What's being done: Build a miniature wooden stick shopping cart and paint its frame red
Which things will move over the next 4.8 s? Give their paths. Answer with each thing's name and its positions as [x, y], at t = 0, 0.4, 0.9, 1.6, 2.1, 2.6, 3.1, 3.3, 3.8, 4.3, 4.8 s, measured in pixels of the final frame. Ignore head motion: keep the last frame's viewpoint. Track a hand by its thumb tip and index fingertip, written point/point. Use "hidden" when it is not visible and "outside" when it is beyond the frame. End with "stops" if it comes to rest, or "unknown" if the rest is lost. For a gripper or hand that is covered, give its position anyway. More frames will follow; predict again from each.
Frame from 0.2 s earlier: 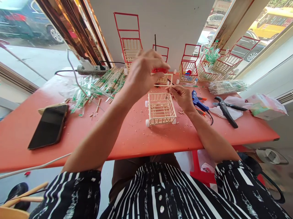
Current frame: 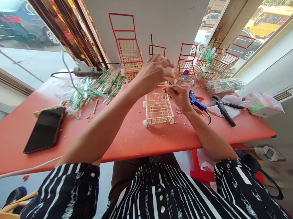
left hand: [166, 82]/[172, 79] [167, 83]/[169, 85] [167, 82]/[169, 84] [165, 81]/[166, 82] [165, 73]/[172, 72] [142, 67]/[144, 63] [143, 79]/[144, 73] [145, 80]/[146, 73] stops
right hand: [165, 87]/[162, 91] [165, 87]/[162, 92] [165, 88]/[161, 92] [165, 88]/[162, 92] [165, 88]/[163, 91] [175, 78]/[169, 79] [170, 74]/[165, 75] [168, 73]/[164, 76] stops

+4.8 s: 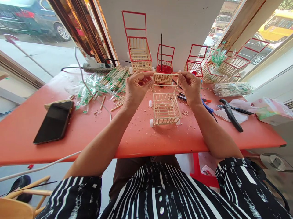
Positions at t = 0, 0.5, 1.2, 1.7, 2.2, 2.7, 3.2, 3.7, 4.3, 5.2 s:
right hand: [179, 73]/[174, 78] [180, 72]/[173, 76] [177, 78]/[175, 75] [177, 79]/[174, 75] [176, 79]/[174, 74] [176, 81]/[174, 74] [176, 80]/[174, 74] [178, 79]/[175, 71] stops

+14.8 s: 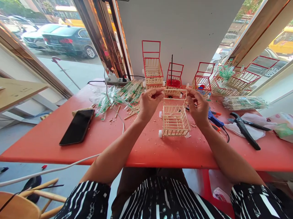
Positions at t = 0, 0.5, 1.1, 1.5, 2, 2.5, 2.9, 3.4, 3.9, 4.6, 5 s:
right hand: [187, 97]/[184, 89] [187, 97]/[184, 89] [188, 96]/[184, 90] [187, 97]/[184, 90] [188, 96]/[184, 90] [189, 96]/[188, 87] [188, 95]/[185, 90] [189, 93]/[187, 88] [187, 91]/[185, 92] [188, 91]/[186, 96] [191, 90]/[187, 97]

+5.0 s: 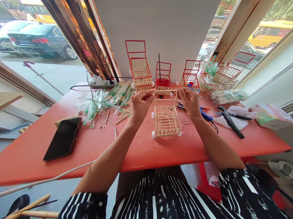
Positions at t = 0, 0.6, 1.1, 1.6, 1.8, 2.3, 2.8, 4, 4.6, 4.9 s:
left hand: [153, 96]/[156, 90] [153, 92]/[156, 89] [156, 90]/[158, 94] [145, 84]/[145, 93] [147, 86]/[146, 93] [145, 84]/[140, 95] [150, 93]/[138, 96] [147, 90]/[139, 86] [165, 98]/[157, 96] [168, 101]/[162, 98]
right hand: [178, 88]/[176, 95] [177, 90]/[177, 95] [179, 90]/[178, 95] [178, 90]/[178, 96] [179, 91]/[177, 95] [179, 91]/[178, 95] [178, 91]/[178, 95] [180, 89]/[180, 91] [167, 104]/[166, 101] [168, 102]/[170, 105]

